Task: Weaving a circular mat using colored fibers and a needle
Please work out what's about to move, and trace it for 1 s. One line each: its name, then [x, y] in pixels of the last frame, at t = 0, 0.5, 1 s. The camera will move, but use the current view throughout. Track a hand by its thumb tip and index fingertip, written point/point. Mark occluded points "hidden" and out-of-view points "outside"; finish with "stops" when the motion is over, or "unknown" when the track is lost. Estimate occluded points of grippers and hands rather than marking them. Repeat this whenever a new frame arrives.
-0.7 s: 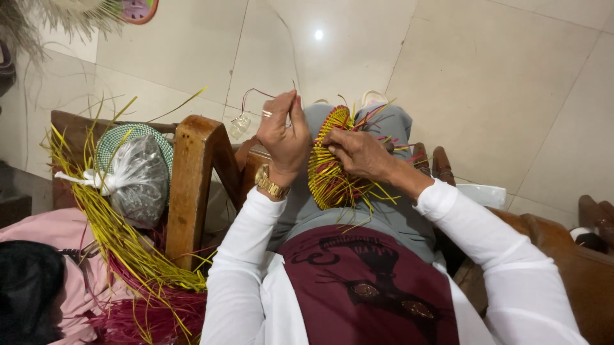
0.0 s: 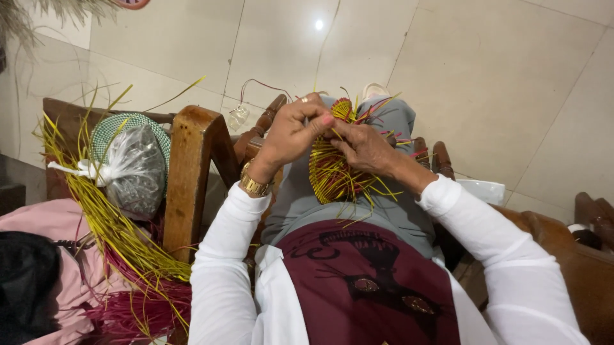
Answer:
needle with red fiber: [323, 127] [310, 136] [312, 136]
left hand: [331, 115]/[338, 124] [308, 140]/[303, 141] [307, 140]/[309, 140]

